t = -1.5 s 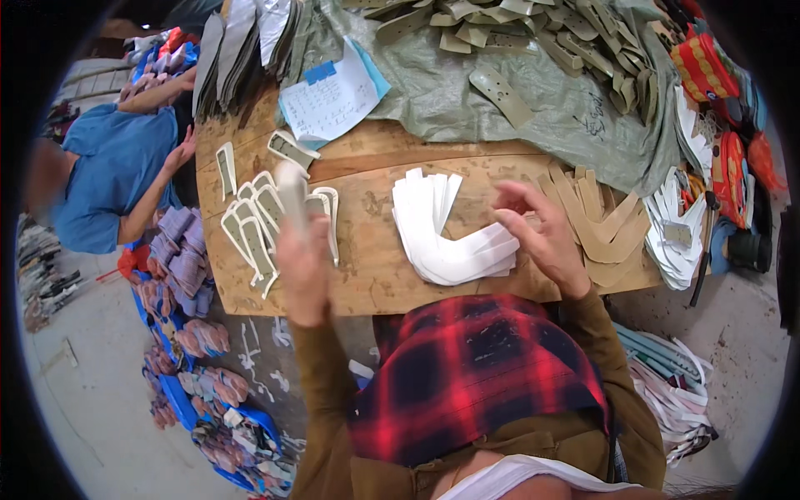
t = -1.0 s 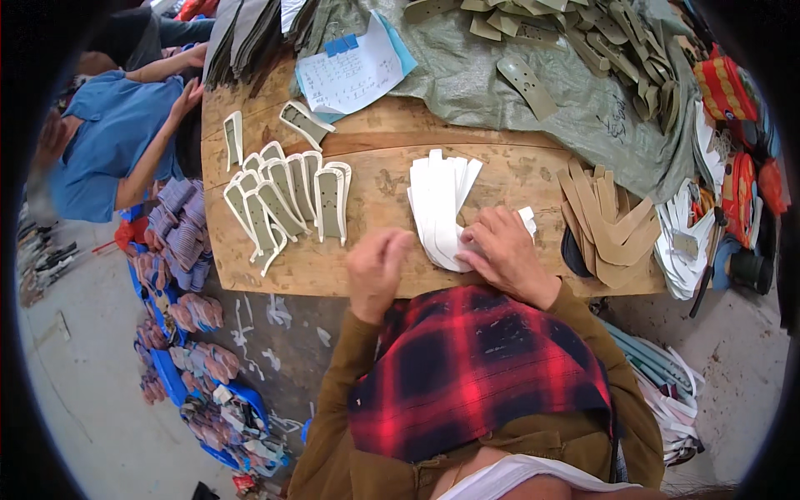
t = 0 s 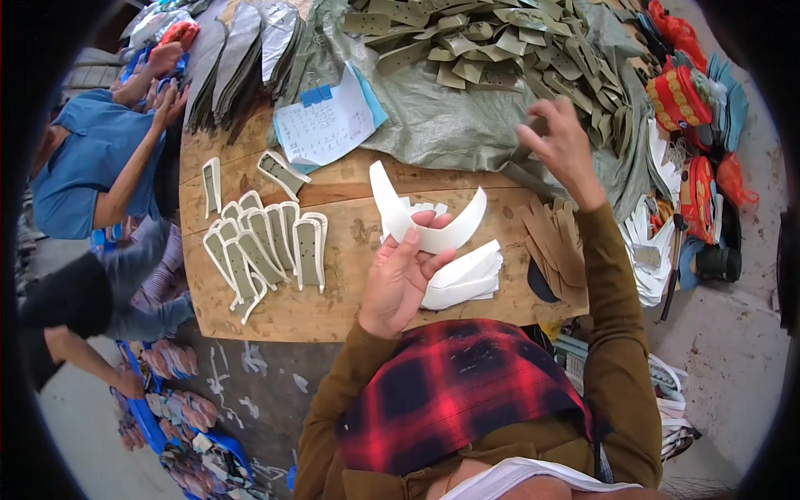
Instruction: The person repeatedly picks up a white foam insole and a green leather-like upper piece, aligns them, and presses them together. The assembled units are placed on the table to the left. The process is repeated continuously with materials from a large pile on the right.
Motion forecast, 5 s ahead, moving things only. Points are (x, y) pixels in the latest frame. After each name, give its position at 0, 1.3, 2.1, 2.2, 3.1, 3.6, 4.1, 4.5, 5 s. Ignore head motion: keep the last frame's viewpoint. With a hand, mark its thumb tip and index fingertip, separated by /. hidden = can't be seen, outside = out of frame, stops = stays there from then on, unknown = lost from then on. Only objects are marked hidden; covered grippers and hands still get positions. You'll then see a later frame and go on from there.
white U-shaped foam strip: (429, 239) (455, 242) (491, 239) (497, 239) (502, 245) (445, 284) (455, 279) (461, 239) (445, 268)
green perforated upper piece: (528, 152) (502, 229) (467, 245) (468, 250) (462, 253) (461, 274) (473, 261) (456, 244) (464, 250)
left hand: (408, 231)/(427, 213) (444, 230)/(474, 216) (447, 218)/(456, 220) (445, 228)/(447, 225) (440, 254)/(460, 244) (456, 235)/(455, 243) (452, 264)/(456, 278) (458, 261)/(458, 227) (444, 263)/(447, 248)
right hand: (521, 129)/(533, 115) (494, 252)/(495, 216) (495, 274)/(498, 250) (496, 279)/(497, 254) (478, 272)/(482, 261) (467, 297)/(455, 258) (479, 281)/(472, 254) (479, 256)/(486, 217) (480, 237)/(467, 235)

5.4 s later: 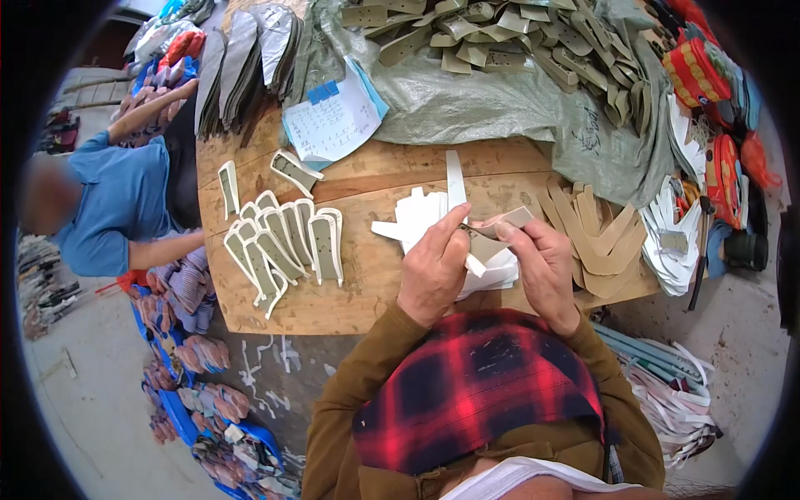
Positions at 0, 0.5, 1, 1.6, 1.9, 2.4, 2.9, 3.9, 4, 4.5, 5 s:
white U-shaped foam strip: (472, 260) (471, 237) (492, 297) (484, 302) (506, 285) (548, 326) (544, 283) (504, 213) (510, 232) (492, 223) (371, 217)
green perforated upper piece: (488, 237) (477, 226) (490, 246) (486, 262) (490, 238) (515, 309) (508, 279) (490, 244) (487, 264) (482, 259) (369, 243)
left hand: (457, 246)/(462, 237) (459, 233)/(458, 225) (487, 253)/(493, 238) (473, 213)/(474, 228) (452, 195)/(469, 196) (479, 303)/(471, 298) (479, 282)/(471, 287) (495, 264)/(498, 246) (462, 260)/(501, 265) (483, 272)/(494, 283) (377, 259)/(387, 247)
right hand: (503, 228)/(485, 222) (562, 210)/(523, 213) (497, 223)/(496, 234) (489, 210)/(493, 235) (482, 230)/(490, 242) (502, 299)/(498, 282) (503, 247)/(505, 246) (495, 233)/(464, 206) (513, 229)/(483, 226) (486, 251)/(474, 226) (457, 240)/(446, 203)

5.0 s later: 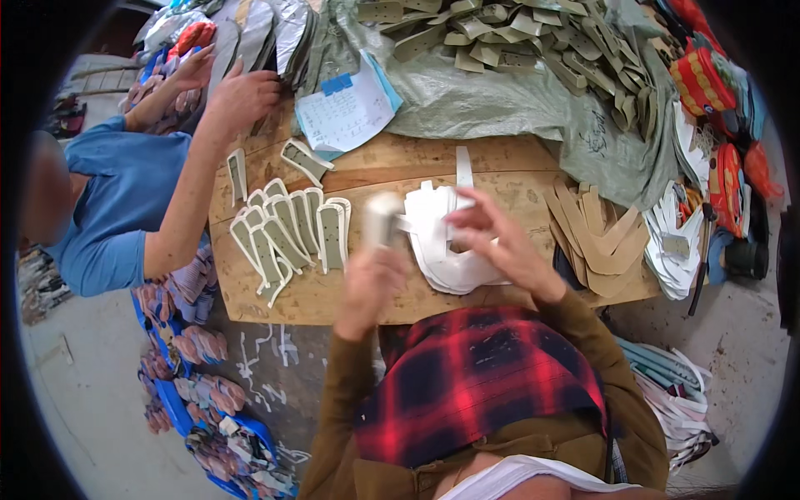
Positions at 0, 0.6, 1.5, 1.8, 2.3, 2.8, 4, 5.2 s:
white U-shaped foam strip: (385, 203) (332, 206) stops
green perforated upper piece: (381, 229) (333, 238) stops
white U-shaped foam strip: (464, 200) (472, 200) (384, 221) (431, 208) (415, 188) outside (448, 210) (540, 215)
green perforated upper piece: hidden hidden (491, 15) (565, 87) (568, 84) (623, 106) (506, 204) (504, 238)
left hand: (386, 248)/(395, 238) (466, 283)/(459, 258) (382, 212)/(404, 195) (401, 200)/(434, 182) (384, 181)/(410, 161) outside (436, 205)/(478, 182) (481, 232)/(488, 217)
right hand: (465, 232)/(456, 196) (509, 209)/(505, 195) (507, 14)/(507, 12) (575, 97)/(588, 95) (568, 103)/(572, 96) (622, 113)/(616, 98) (497, 226)/(493, 193) (518, 254)/(520, 233)

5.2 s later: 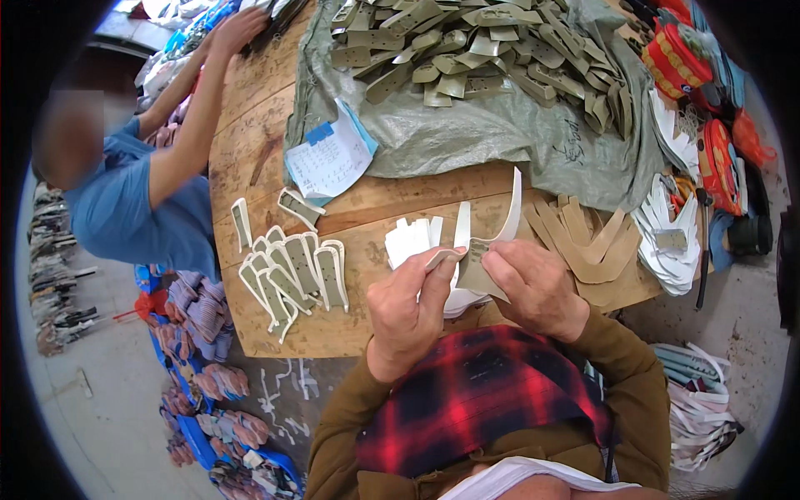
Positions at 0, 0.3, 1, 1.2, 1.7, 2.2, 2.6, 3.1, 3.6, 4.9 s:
white U-shaped foam strip: (490, 241) (487, 246) (475, 247) (470, 250) (457, 257) (441, 302) (451, 283) (446, 224) (439, 280) (490, 345)
green perforated upper piece: (472, 265) (465, 269) (453, 265) (448, 263) (452, 263) (465, 266) (474, 250) (452, 245) (465, 256) (504, 310)
left hand: (447, 262)/(452, 248) (444, 270)/(453, 255) (427, 264)/(434, 264) (416, 250)/(426, 253) (429, 267)/(444, 252) (441, 252)/(454, 251) (416, 233)/(448, 241) (456, 257)/(450, 212) (446, 270)/(437, 268) (477, 298)/(478, 288)
right hand: (492, 278)/(488, 258) (488, 278)/(485, 258) (479, 278)/(476, 257) (475, 280)/(473, 262) (478, 276)/(475, 260) (469, 297)/(451, 248) (474, 278)/(462, 242) (470, 260)/(460, 220) (469, 237)/(460, 237) (493, 213)/(490, 236)

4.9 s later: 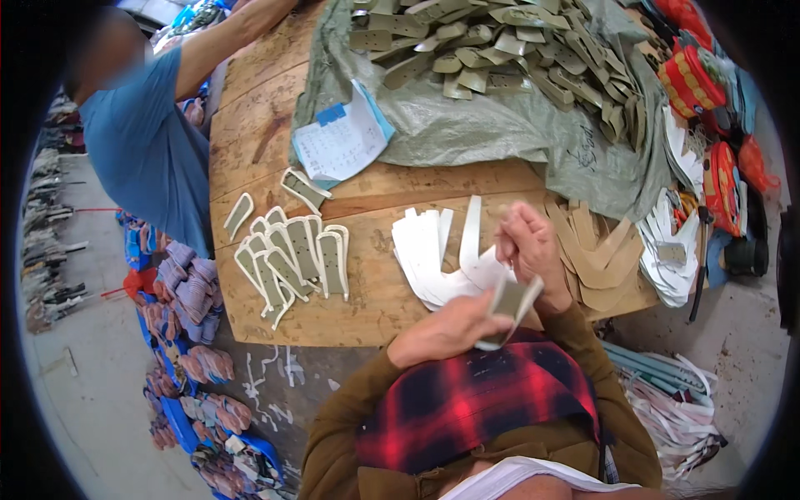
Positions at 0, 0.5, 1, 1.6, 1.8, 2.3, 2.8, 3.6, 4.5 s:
white U-shaped foam strip: (492, 343) (239, 161) (225, 176) stops
green perforated upper piece: (506, 307) (248, 170) (222, 167) stops
white U-shaped foam strip: (472, 262) (473, 264) (481, 251) (504, 266) (489, 257) (455, 249) (453, 242) (455, 243) (458, 247)
green perforated upper piece: hidden hidden hidden hidden hidden (637, 123) (614, 143) (519, 220) (515, 230)
left hand: (486, 294)/(485, 283) (278, 160)/(270, 152) (484, 266)/(473, 262) (449, 254)/(463, 260) (486, 259)/(497, 258) (441, 242)/(452, 230) (443, 231)/(465, 226) (434, 230)/(465, 217) (439, 232)/(472, 218)
right hand: (509, 210)/(504, 232) (482, 271)/(490, 256) (495, 263)/(497, 257) (520, 266)/(515, 264) (523, 256)/(521, 248) (631, 134)/(645, 118) (625, 134)/(633, 109) (515, 239)/(515, 205) (507, 249)/(509, 218)

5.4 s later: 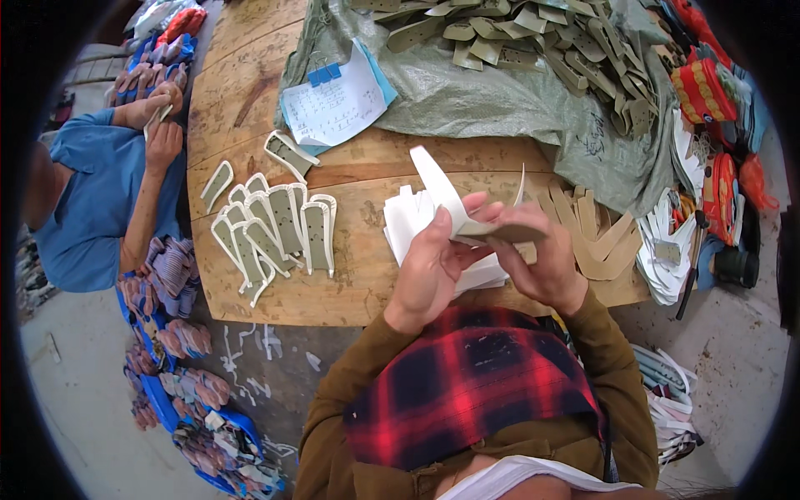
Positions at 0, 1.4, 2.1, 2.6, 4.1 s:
white U-shaped foam strip: (462, 225) (493, 246) (448, 284) (460, 290) (473, 263)
green perforated upper piece: (502, 231) (471, 247) (485, 259) (492, 261) (493, 235)
left hand: (446, 207)/(483, 198) (461, 261)/(473, 237) (486, 227)/(480, 229) (472, 243)/(487, 250) (466, 245)/(468, 232)
right hand: (493, 245)/(502, 221) (487, 269)/(485, 245) (482, 279)/(481, 241) (496, 279)/(481, 241) (503, 226)/(489, 216)

